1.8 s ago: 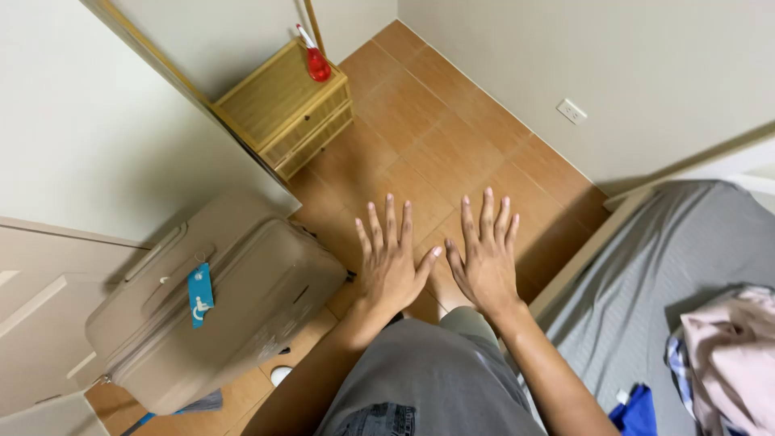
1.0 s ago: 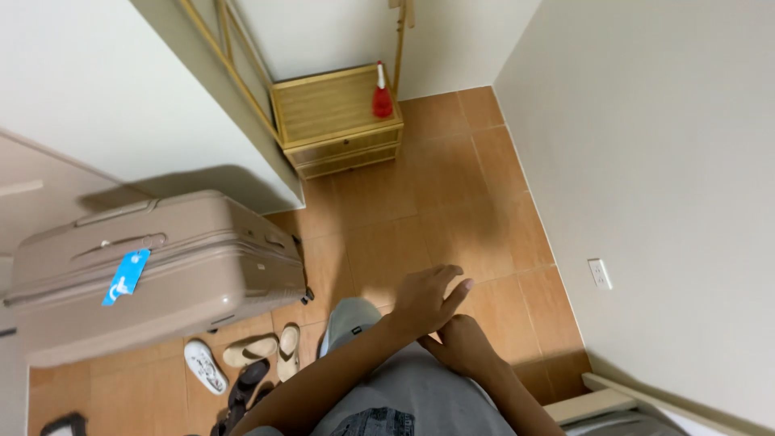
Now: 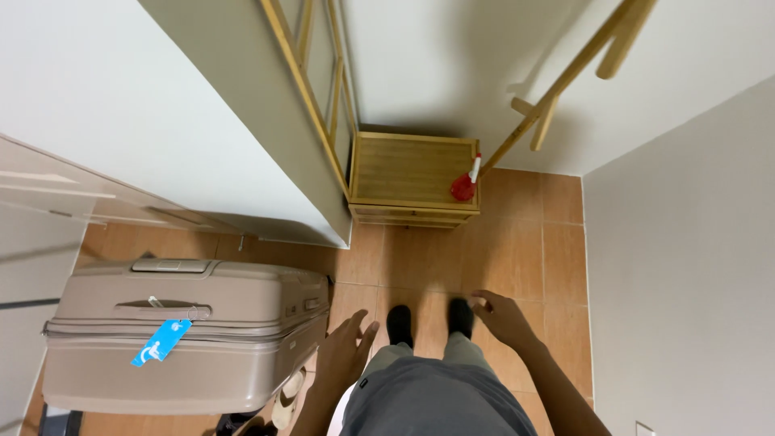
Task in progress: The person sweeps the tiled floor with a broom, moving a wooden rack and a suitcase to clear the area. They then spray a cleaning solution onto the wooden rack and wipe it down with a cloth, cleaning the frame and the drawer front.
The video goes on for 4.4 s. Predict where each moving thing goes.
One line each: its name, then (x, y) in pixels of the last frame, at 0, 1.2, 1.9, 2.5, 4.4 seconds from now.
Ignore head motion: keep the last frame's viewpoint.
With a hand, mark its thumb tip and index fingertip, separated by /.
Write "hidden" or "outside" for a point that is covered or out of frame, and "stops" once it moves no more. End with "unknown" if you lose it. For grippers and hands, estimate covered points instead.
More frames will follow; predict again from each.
red spray bottle: (465, 184) (455, 175) (391, 320) (225, 375) (153, 341)
left hand: (377, 324)/(366, 311) (436, 352)/(417, 353) outside outside unknown
right hand: (472, 299)/(476, 290) (441, 174)/(447, 169) (388, 309)/(392, 309) (191, 372)/(198, 364) (197, 320)/(203, 287)

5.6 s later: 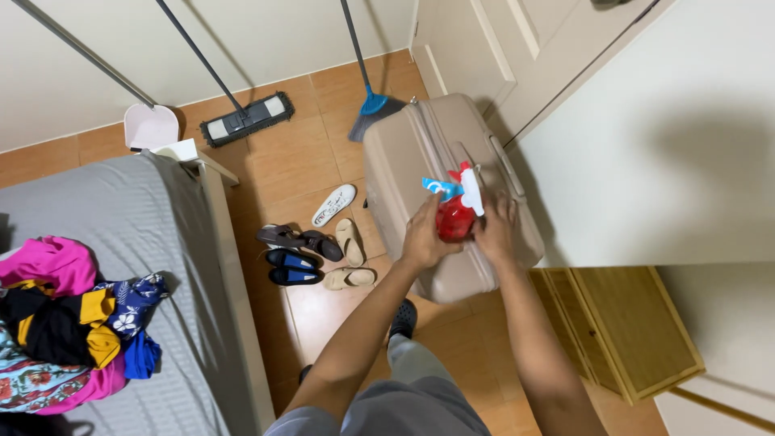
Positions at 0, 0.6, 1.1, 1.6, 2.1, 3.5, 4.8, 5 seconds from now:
red spray bottle: (458, 213) (431, 149) stops
beige hard-shell suitcase: (448, 200) (447, 202) (447, 200) (434, 201) (440, 197) (456, 176) stops
left hand: (460, 246)/(436, 192) (434, 174)/(416, 139) (428, 216)/(383, 168) (294, 370)/(246, 353) (300, 350)/(268, 316) (346, 301)/(337, 284) outside outside
right hand: (475, 221)/(485, 196) (463, 212)/(460, 191) (462, 213)/(468, 184) (422, 272)/(450, 237) (402, 268)/(433, 233) (442, 224)/(477, 200) (199, 392)/(162, 372) (167, 393)/(126, 381)

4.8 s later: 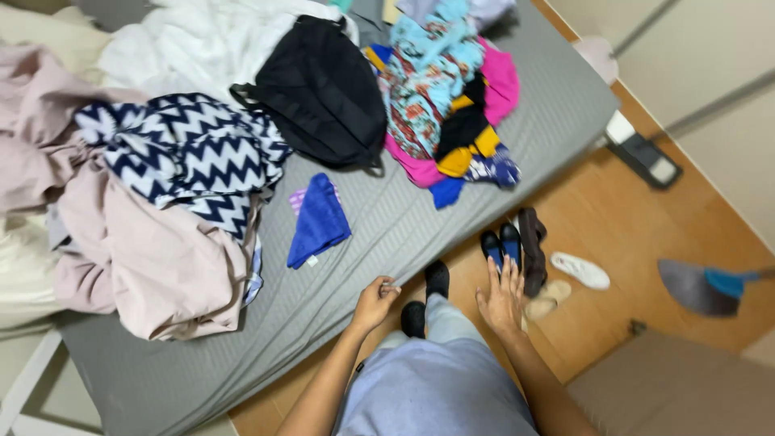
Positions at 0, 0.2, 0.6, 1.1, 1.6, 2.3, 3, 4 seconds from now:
blue cloth: (318, 223) (318, 223) (318, 223) (368, 240) (403, 276) (337, 208) (337, 198) (337, 198)
purple striped cloth: (299, 200) (299, 200) (299, 200) (299, 200) (317, 203) (261, 197) (439, 269) (666, 222)
left hand: (396, 288)/(392, 279) (375, 270)/(367, 264) (346, 266)/(337, 247) (350, 259)/(354, 255) (324, 230)/(316, 222) (261, 204)/(261, 181) (403, 228)/(411, 216) (656, 203)/(647, 220)
right hand: (478, 288)/(492, 254) (465, 258)/(469, 224) (433, 262)/(439, 229) (362, 278)/(381, 250) (417, 266)/(411, 271) (340, 237)/(352, 213) (473, 302)/(473, 297) (686, 331)/(678, 324)

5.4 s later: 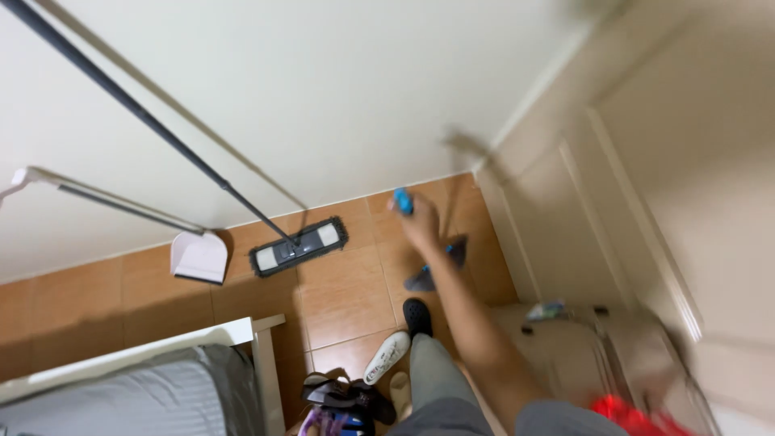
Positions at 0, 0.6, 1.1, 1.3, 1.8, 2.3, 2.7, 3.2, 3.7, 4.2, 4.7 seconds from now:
blue and grey broom: (438, 263) outside outside outside outside outside outside outside outside outside outside
right hand: (390, 202)/(402, 204) outside outside outside outside outside outside outside outside outside outside

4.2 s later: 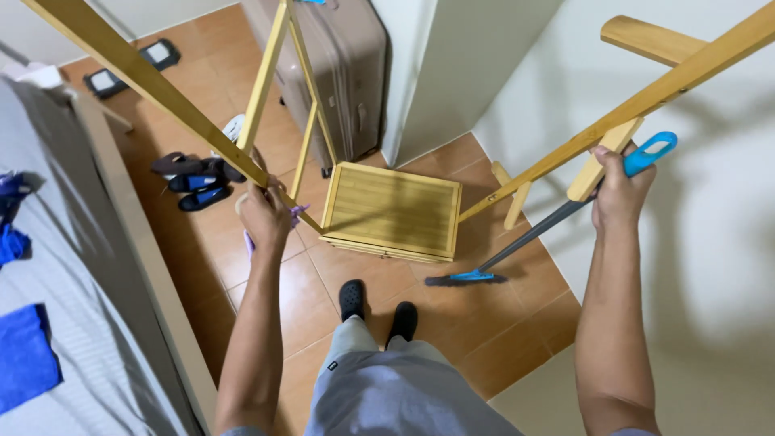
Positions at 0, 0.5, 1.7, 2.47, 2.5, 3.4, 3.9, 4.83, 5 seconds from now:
wooden rack with drawers: (391, 212) (342, 210) (308, 196) stops
purple striped cloth: (257, 236) (197, 200) (368, 336) (433, 273) (431, 277) (393, 269) (370, 290) (413, 319) (424, 299)
blue and grey broom: (467, 277) (394, 264) (375, 276) (463, 150) (464, 151) (496, 298) (567, 233) (601, 361) (632, 340)
left hand: (270, 186)/(272, 182) (169, 159)/(173, 158) (414, 332)/(420, 288) (483, 277)/(487, 257) (481, 278)/(484, 259) (427, 264)/(426, 251) (407, 282)/(404, 270) (450, 331)/(449, 319) (456, 318)/(455, 307)
right hand: (600, 153)/(599, 145) (473, 146)/(491, 116) (461, 384)/(434, 334) (517, 334)/(509, 321) (514, 321)/(505, 312) outside (499, 331)/(504, 324) outside (498, 399)/(507, 401)

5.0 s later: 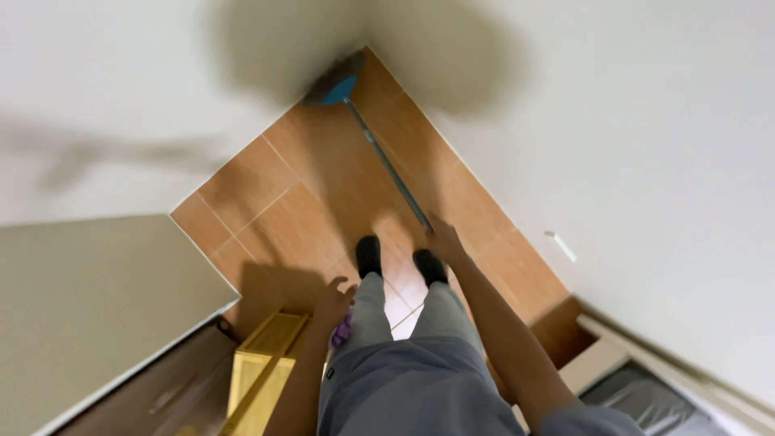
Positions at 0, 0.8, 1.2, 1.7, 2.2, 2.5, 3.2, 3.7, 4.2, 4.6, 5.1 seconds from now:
purple striped cloth: (341, 328) (336, 290) (342, 269) (288, 216) (368, 233) (372, 226) (408, 194) (418, 257) (423, 279) (443, 275) (505, 250)
blue and grey broom: (337, 84) (459, 211) (402, 94) (476, 262) (555, 276) (514, 401) (588, 355) outside (495, 405) outside (441, 315)
left hand: (355, 287)/(346, 279) (367, 257)/(361, 250) (375, 239)/(369, 231) (335, 209)/(332, 199) (409, 241)/(411, 232) (408, 247)/(409, 240) (432, 225)/(435, 216) (434, 289)/(437, 280) (433, 312)/(437, 303) (445, 310)/(448, 302) (488, 284)/(491, 279)
right hand: (429, 232)/(431, 215) outside (451, 281)/(454, 265) (366, 433)/(381, 429) (400, 376)/(413, 378) outside (417, 344)/(421, 343) (355, 423)/(358, 422) (341, 389)/(350, 380) outside (284, 219)/(289, 230)

